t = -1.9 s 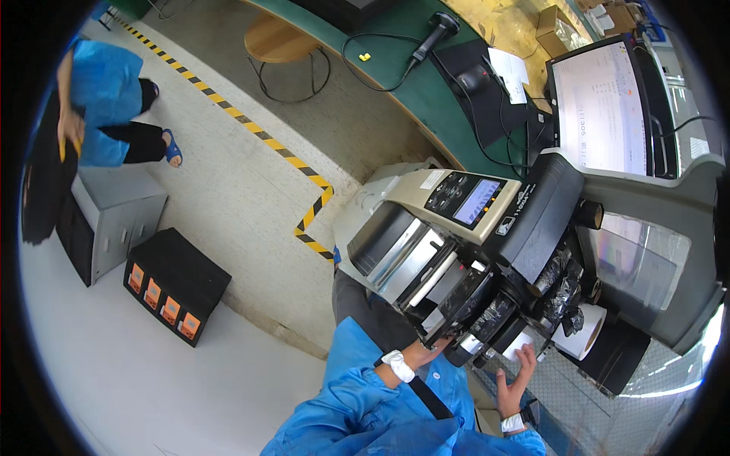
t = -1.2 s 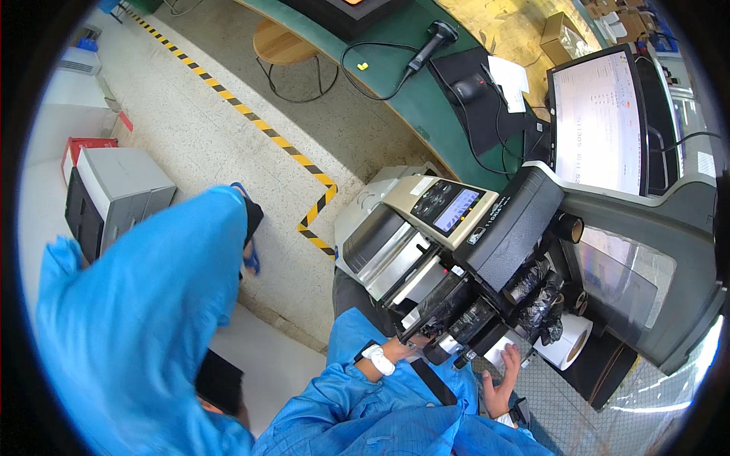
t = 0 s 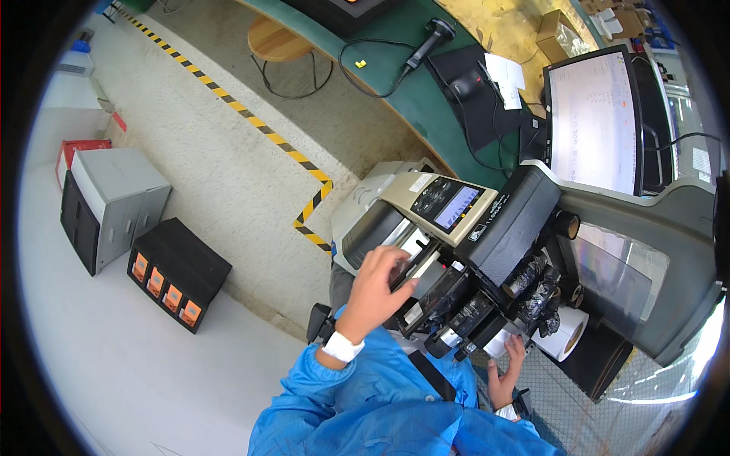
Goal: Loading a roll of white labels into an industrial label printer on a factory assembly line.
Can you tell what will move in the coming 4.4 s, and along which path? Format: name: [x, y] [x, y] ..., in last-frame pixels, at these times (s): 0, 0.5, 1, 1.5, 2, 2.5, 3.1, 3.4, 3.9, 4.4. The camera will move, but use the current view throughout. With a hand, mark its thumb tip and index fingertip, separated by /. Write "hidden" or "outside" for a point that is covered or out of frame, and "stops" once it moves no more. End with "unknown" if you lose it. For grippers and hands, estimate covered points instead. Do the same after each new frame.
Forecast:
white label roll: [500, 343] [499, 344] [496, 340] [490, 325] [490, 321] [485, 313] [479, 309] [475, 305] stops
left hand: [413, 278]/[406, 261] [422, 275]/[419, 249] [421, 268]/[417, 249] [346, 300]/[344, 296] [425, 347]/[427, 341] [450, 329]/[444, 326] stops
right hand: [493, 364]/[507, 343] [483, 363]/[503, 337] [482, 359]/[503, 336] [480, 351]/[500, 336] [477, 351]/[501, 345] [483, 335]/[506, 331] [468, 346]/[474, 335] [469, 345]/[474, 334] [482, 348]/[496, 340] [476, 349]/[499, 335]

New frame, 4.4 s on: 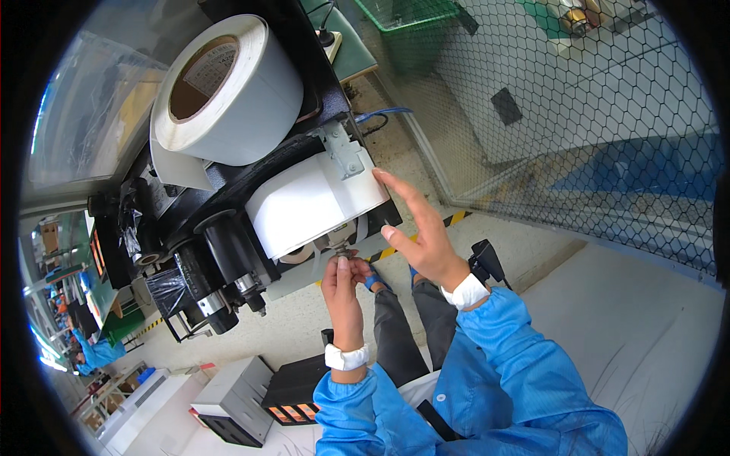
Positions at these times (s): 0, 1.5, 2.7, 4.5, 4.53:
left hand: [341, 258]/[356, 253] [293, 311]/[269, 290] [310, 330]/[290, 298] [288, 320]/[266, 300] [287, 320]/[265, 301]
right hand: [389, 230]/[386, 174] [291, 274]/[277, 261] [282, 294]/[280, 277] [272, 264]/[263, 252] [272, 263]/[263, 251]

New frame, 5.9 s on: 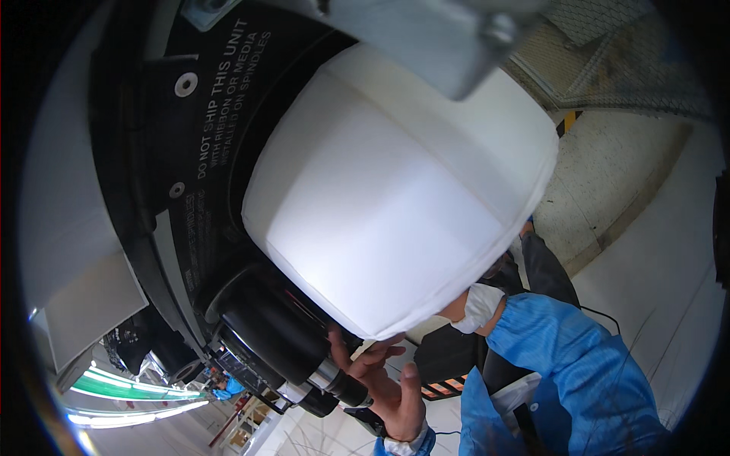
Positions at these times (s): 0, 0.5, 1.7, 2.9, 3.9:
white label roll: [399, 188] [406, 196] [407, 200] [403, 202] [415, 161]
left hand: [412, 360]/[375, 349] [418, 363]/[382, 356] [428, 361]/[386, 352] [422, 359]/[382, 350] [410, 408]/[395, 394]
right hand: [353, 294]/[338, 282] [356, 302]/[357, 307] [360, 305]/[352, 304] [356, 294]/[352, 305] [405, 302]/[401, 302]

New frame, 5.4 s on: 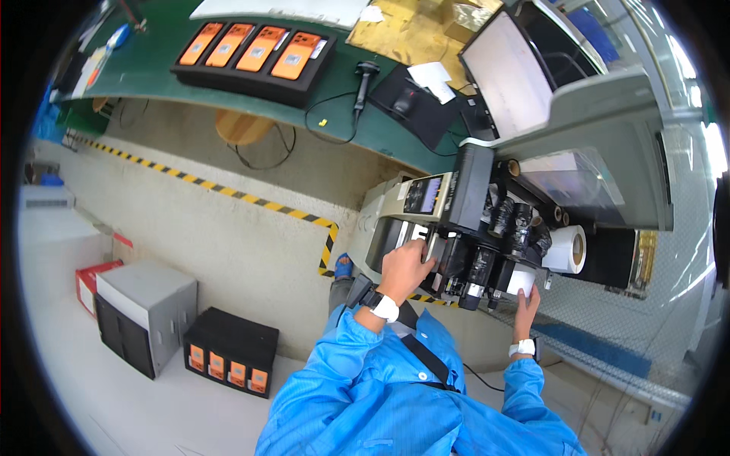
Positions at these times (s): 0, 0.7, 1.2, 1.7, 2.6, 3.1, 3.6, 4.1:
left hand: [432, 259]/[420, 257] [438, 256]/[431, 256] [421, 251]/[417, 252] [420, 246]/[412, 250] [431, 250]/[421, 253] stops

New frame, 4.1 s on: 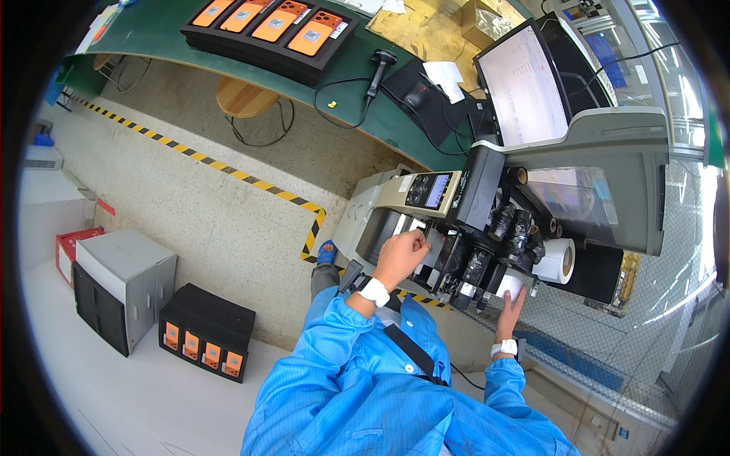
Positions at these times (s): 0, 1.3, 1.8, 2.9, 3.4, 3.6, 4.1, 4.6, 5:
left hand: [429, 245]/[421, 248] [440, 329]/[446, 313] [421, 304]/[424, 287] [434, 300]/[440, 288] [420, 298]/[427, 286] [418, 298]/[425, 287] [414, 301]/[421, 290] stops
right hand: [509, 292]/[523, 284] [430, 316]/[427, 310] [410, 308]/[405, 300] [432, 286]/[439, 268] [413, 283]/[422, 272] [414, 274]/[418, 264] [415, 269]/[416, 272] [418, 270]/[420, 270] [418, 272]/[426, 266]

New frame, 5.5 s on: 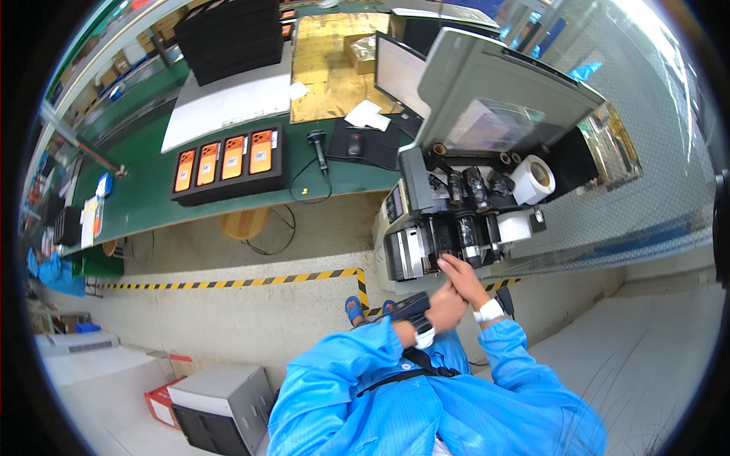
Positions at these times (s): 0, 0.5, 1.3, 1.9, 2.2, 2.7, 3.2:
left hand: [460, 308]/[464, 295] [375, 206]/[381, 202] [352, 272]/[356, 272] [296, 380]/[301, 377] [273, 335]/[277, 334] [178, 255]/[184, 255] [177, 180]/[183, 190]
right hand: [441, 263]/[442, 255] [464, 322]/[458, 326] [428, 317]/[425, 318] [336, 293]/[338, 293] [296, 247]/[297, 247] [284, 160]/[294, 158] [285, 156]/[295, 158]

